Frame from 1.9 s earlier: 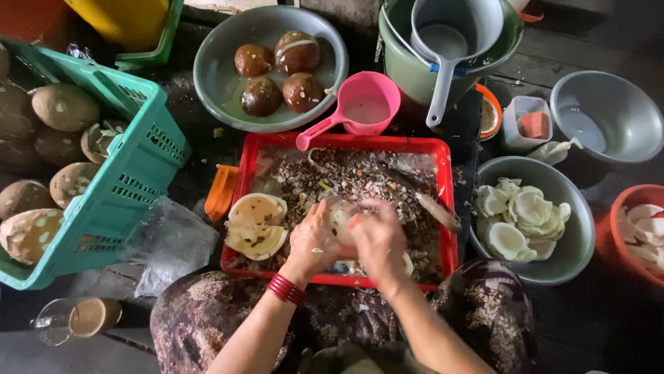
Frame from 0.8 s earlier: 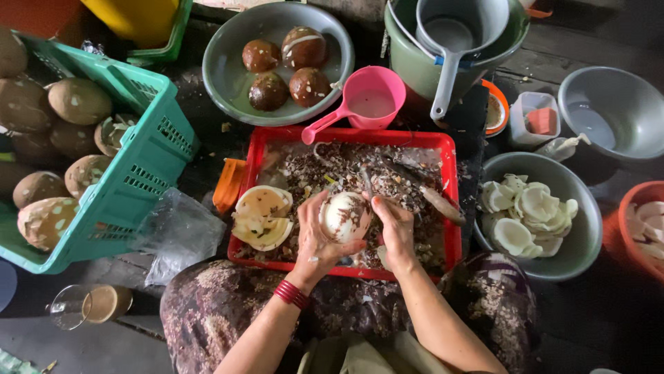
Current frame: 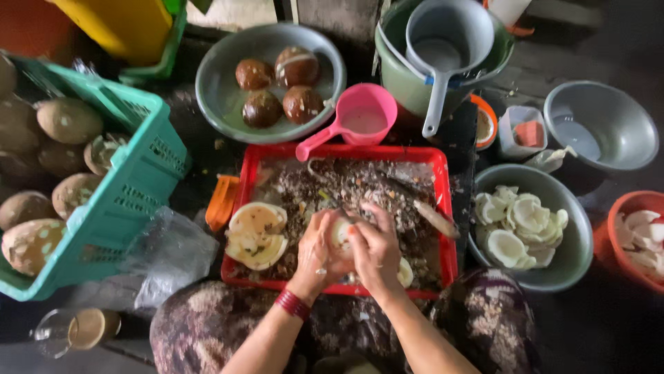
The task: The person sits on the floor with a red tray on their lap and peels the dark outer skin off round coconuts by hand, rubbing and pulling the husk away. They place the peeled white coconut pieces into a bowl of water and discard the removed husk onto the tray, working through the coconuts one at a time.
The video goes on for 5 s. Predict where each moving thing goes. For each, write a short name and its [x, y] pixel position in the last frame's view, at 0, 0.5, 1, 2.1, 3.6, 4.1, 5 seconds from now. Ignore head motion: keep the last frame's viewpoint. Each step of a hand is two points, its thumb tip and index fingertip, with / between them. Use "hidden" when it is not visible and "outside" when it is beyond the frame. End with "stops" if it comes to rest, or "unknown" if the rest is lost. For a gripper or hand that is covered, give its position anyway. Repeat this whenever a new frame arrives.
peeled white coconut: [341, 235] [350, 238] [349, 237] [344, 234] [341, 228] [344, 228] [332, 216]
left hand: [359, 258]/[341, 209] [357, 257]/[345, 214] [358, 262]/[345, 214] [355, 255]/[339, 210] [339, 249]/[325, 203] [331, 236]/[335, 201] [331, 233]/[306, 191]
right hand: [362, 216]/[357, 214] [363, 210]/[352, 214] [374, 215]/[366, 212] [362, 216]/[357, 210] [353, 255]/[348, 200] [365, 240]/[344, 202] [342, 230]/[348, 196]

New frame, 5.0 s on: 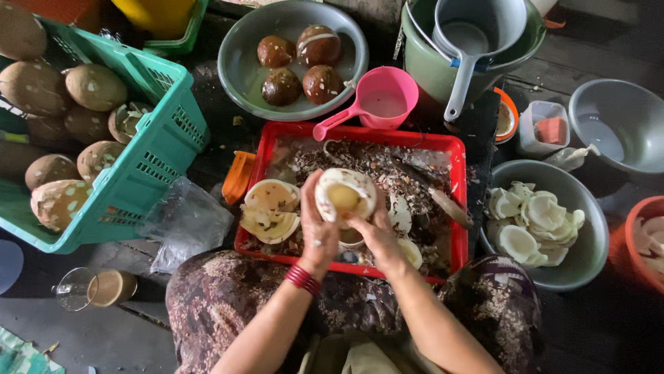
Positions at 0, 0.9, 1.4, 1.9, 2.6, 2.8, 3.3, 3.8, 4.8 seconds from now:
peeled white coconut: [345, 197] [341, 190] [358, 225] [344, 221] [330, 213] [317, 205] [334, 219] [337, 216] [294, 83]
white coconut flesh piece: [399, 212] [397, 193] [398, 207] [398, 207] [398, 207] [393, 211] [429, 192] hidden hidden
left hand: [343, 214]/[321, 171] [331, 194]/[331, 168] [360, 220]/[364, 204] [324, 209]/[341, 204] [325, 214]/[337, 201] [321, 215]/[328, 200] [334, 218]/[332, 202] [331, 218]/[334, 207] [282, 97]/[280, 80]
right hand: [354, 212]/[362, 180] [405, 202]/[404, 172] [382, 204]/[354, 197] [349, 227]/[348, 199] [371, 218]/[357, 207] [394, 227]/[382, 183] [431, 187]/[433, 185] [424, 224]/[429, 201] [307, 91]/[306, 81]

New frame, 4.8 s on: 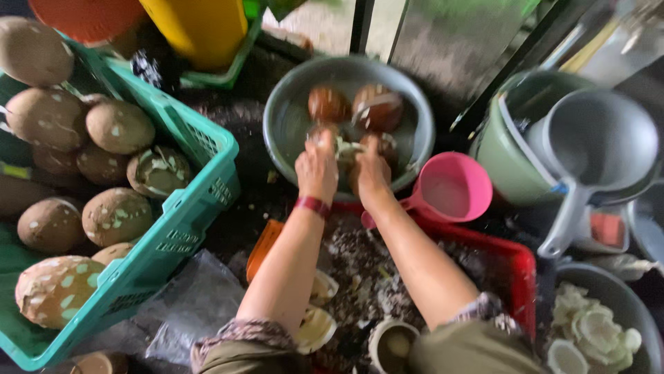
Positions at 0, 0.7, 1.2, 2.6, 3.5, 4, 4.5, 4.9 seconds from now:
peeled white coconut: [347, 152] [342, 169] [341, 163] [499, 295] [580, 324] stops
large brown coconut: [377, 108] [377, 108] [377, 108] [377, 108] [377, 108] [382, 118] [378, 110] [348, 135]
left hand: [324, 153]/[325, 134] [329, 147]/[335, 143] [325, 146]/[330, 142] [396, 290]/[398, 249] [341, 262]/[343, 232] [346, 263]/[346, 233] [337, 244]/[331, 216] [370, 145]/[321, 101]
right hand: [354, 152]/[354, 140] [342, 163]/[344, 152] [351, 158]/[349, 155] [522, 302]/[508, 278] [416, 227]/[411, 228] [364, 129]/[402, 90] [414, 112]/[371, 113] [376, 128]/[336, 149]

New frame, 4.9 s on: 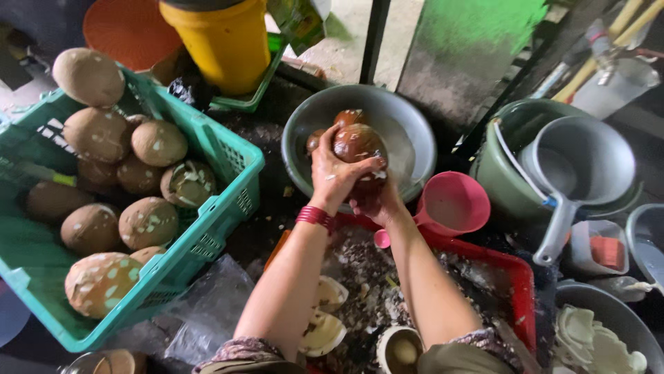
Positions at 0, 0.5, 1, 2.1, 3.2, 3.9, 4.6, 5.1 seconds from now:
large brown coconut: [359, 154] [347, 148] [369, 206] [415, 341] [428, 338] [408, 343] [408, 336] [393, 315]
small peeling knife: hidden hidden hidden hidden hidden [443, 294] [454, 296] [463, 304]
left hand: [379, 163]/[335, 124] [366, 157]/[327, 120] [370, 206]/[337, 173] outside/[394, 296] outside/[406, 295] outside/[400, 308] outside/[373, 285] [396, 346]/[377, 263]
right hand: [384, 149]/[348, 167] [449, 234]/[443, 222] [466, 322]/[463, 313] [445, 318]/[445, 305] [459, 299]/[464, 265] [439, 315]/[443, 303] [442, 310]/[444, 300] [441, 320]/[443, 306]

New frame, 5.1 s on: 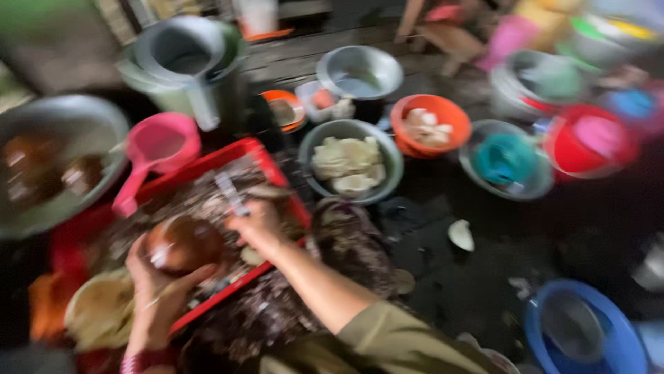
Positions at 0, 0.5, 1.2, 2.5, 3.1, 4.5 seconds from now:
large brown coconut: [185, 247] [178, 248] [202, 247] [202, 249] [208, 245] [197, 249]
small peeling knife: [232, 196] [208, 201] [233, 217] [220, 217] [210, 217] [195, 256]
left hand: [215, 264]/[144, 228] [201, 245]/[150, 223] [232, 271]/[162, 237] [233, 268]/[177, 229] [236, 265]/[189, 229] [230, 261]/[186, 226]
right hand: [227, 219]/[225, 210] [205, 218]/[210, 221] [241, 219]/[236, 217] [240, 221]/[237, 222] [218, 231]/[213, 226] [218, 241]/[215, 237]

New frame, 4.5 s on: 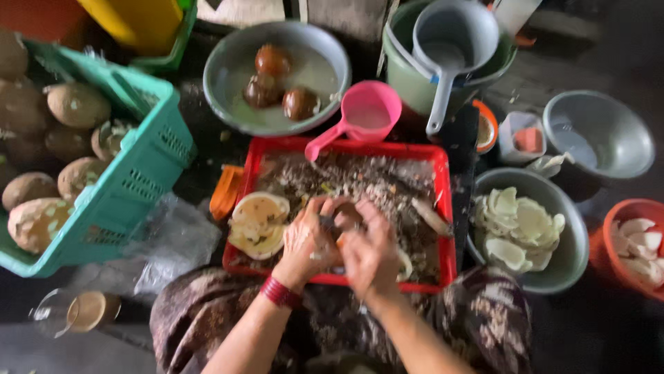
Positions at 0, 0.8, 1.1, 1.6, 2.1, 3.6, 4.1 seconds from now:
small peeling knife: [332, 224] [355, 190] [355, 190] [355, 191] [356, 191] [359, 195] [335, 222]
left hand: [358, 252]/[344, 198] [355, 253]/[349, 198] [361, 253]/[339, 190] [357, 251]/[347, 199] [350, 262]/[348, 201] [357, 257]/[328, 199] [362, 256]/[342, 194]
right hand: [358, 226]/[356, 219] [364, 209]/[360, 203] [365, 220]/[361, 214] [358, 216]/[354, 209] [373, 218]/[359, 198] [364, 212]/[356, 211] [362, 222]/[361, 212]

